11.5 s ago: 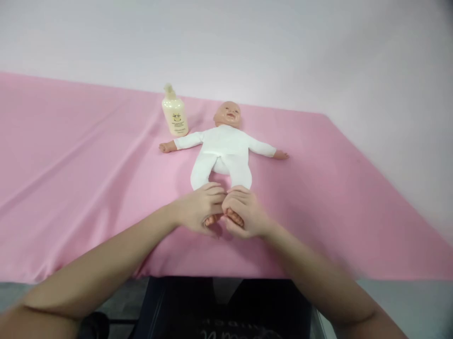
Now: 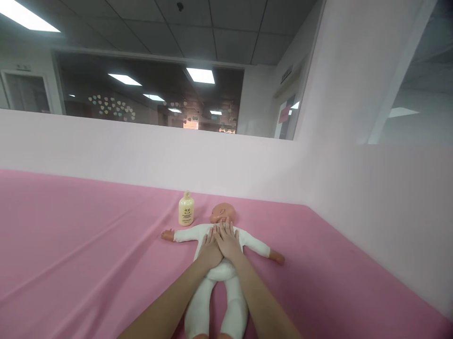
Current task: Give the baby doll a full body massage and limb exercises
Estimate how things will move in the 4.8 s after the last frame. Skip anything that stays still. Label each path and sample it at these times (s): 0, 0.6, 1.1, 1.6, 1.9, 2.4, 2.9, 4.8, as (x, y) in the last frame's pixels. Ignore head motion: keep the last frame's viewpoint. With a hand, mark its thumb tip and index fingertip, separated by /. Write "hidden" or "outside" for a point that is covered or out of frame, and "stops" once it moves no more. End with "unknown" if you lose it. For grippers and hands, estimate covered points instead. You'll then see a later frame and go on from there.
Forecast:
baby doll in white onesie: (221, 254) (218, 261) (218, 258) (218, 255) (217, 257) (218, 260) (217, 264) (220, 256)
right hand: (216, 232)/(221, 220) (218, 252)/(221, 236) (226, 248)/(218, 250) (227, 234)/(228, 230) (228, 237)/(235, 232) (225, 244)/(236, 235) (224, 256)/(227, 251) (222, 234)/(225, 236)

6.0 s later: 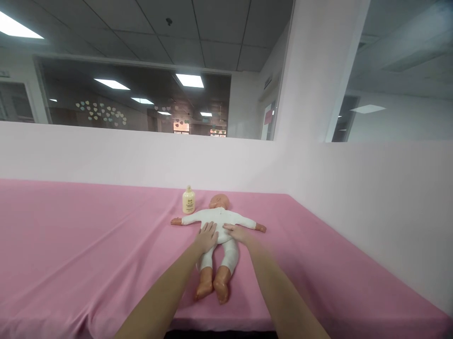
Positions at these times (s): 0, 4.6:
left hand: (216, 233)/(216, 225) (218, 214)/(215, 218)

